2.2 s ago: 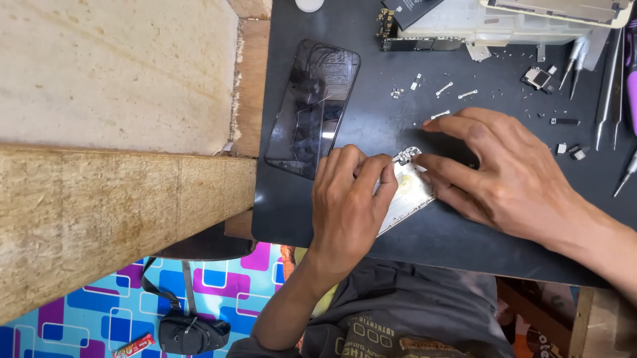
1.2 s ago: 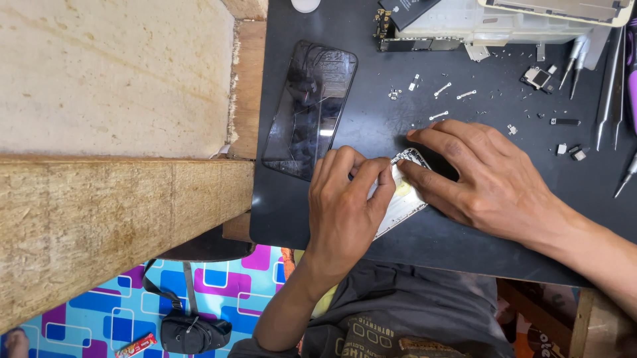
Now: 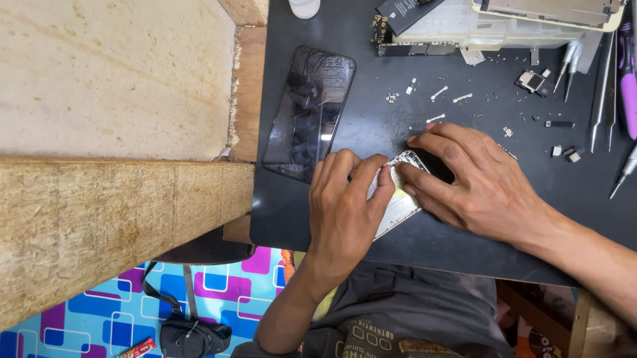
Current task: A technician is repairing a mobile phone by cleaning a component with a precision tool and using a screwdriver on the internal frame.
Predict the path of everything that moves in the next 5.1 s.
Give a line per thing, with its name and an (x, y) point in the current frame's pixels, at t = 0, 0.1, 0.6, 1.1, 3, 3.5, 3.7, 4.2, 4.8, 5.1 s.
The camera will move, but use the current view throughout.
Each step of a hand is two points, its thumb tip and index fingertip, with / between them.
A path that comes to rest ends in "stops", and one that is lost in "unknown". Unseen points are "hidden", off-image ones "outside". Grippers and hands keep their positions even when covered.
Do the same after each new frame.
silver phone back housing: (381, 203) (381, 202) (382, 203) (381, 202) (393, 200) (399, 200) stops
left hand: (383, 167)/(384, 161) (384, 167)/(384, 163) (386, 169)/(386, 159) (384, 168)/(384, 164) (393, 169)/(396, 165) (398, 168)/(400, 163) stops
right hand: (404, 182)/(405, 165) (404, 182)/(405, 164) (405, 182)/(403, 163) (406, 181)/(403, 163) outside unknown

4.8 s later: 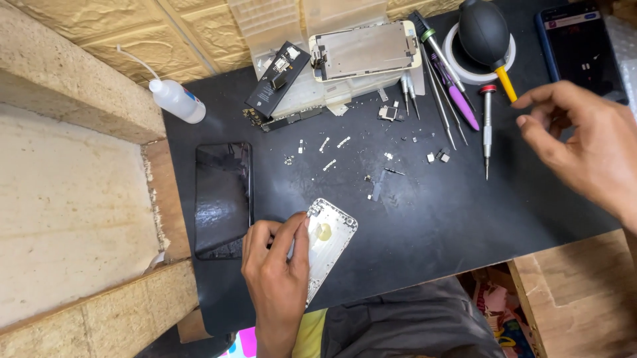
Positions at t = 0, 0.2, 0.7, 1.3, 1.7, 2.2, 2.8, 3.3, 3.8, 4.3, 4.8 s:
silver precision screwdriver with red cap: (488, 130) (488, 130) (488, 130) (488, 130) (488, 130) (495, 133) (463, 113) (406, 91) (393, 103) (386, 104) (382, 110)
right hand: (526, 123)/(518, 111) (508, 170)/(496, 161) (406, 313)/(400, 266) (411, 330)/(391, 315) (499, 145)/(507, 129) (483, 118)/(495, 124) (455, 131)/(463, 89) (396, 105)/(434, 46) (387, 118)/(423, 58) (381, 121)/(411, 67) (379, 124)/(407, 74)

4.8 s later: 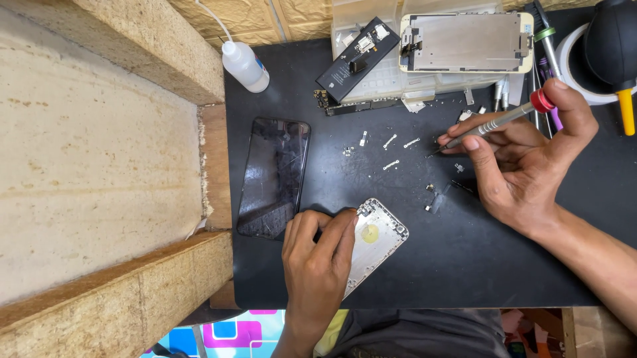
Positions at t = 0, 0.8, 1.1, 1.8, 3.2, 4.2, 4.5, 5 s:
silver precision screwdriver with red cap: (488, 126) (490, 128) (489, 128) (495, 133) (492, 117) (495, 120) (522, 129) (481, 221)
right hand: (470, 138)/(543, 92) (471, 140)/(543, 94) (470, 141)/(537, 96) (476, 139)/(552, 104) (469, 121)/(542, 68) (467, 125)/(548, 75) (488, 125)/(586, 86) (470, 230)/(502, 221)

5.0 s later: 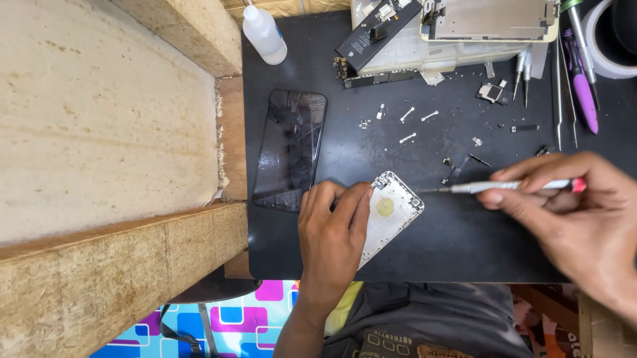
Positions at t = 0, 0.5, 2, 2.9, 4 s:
silver precision screwdriver with red cap: (503, 187) (466, 214) (432, 212) (432, 212) (438, 216)
right hand: (490, 199)/(524, 188) (450, 218)/(460, 214) (427, 214)/(430, 203) (425, 213)/(430, 201) (418, 212)/(428, 201)

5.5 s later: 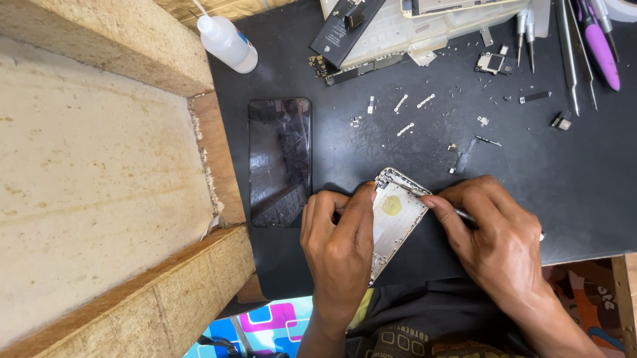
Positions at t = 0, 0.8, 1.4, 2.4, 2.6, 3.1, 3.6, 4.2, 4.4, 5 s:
silver precision screwdriver with red cap: (445, 206) (444, 204) (443, 211) (470, 195) (485, 173) (506, 157) (505, 166) (487, 175) (486, 176) (441, 220)
right hand: (428, 199)/(440, 202) (426, 198)/(439, 198) (418, 206)/(428, 203) (446, 188)/(459, 183) (467, 164)/(479, 162) (491, 144)/(500, 150) (486, 153)/(498, 156) (471, 162)/(481, 163) (473, 162)/(480, 164) (425, 214)/(435, 209)

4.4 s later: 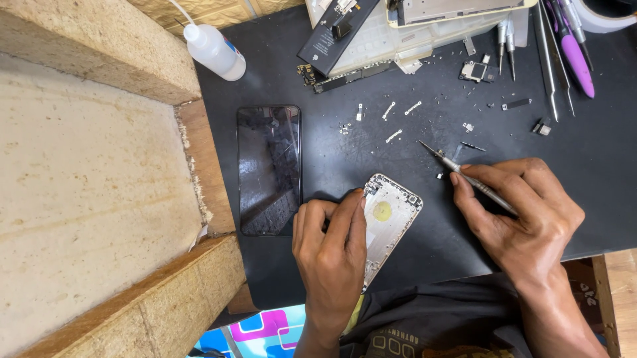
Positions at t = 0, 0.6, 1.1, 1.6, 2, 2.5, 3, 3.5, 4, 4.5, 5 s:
silver precision screwdriver with red cap: (472, 181) (430, 226) (438, 223) (438, 231) (432, 223) stops
right hand: (458, 167)/(466, 170) (414, 220)/(424, 215) (421, 220)/(429, 211) (420, 224)/(428, 219) (416, 219)/(421, 213) (413, 218)/(417, 212) stops

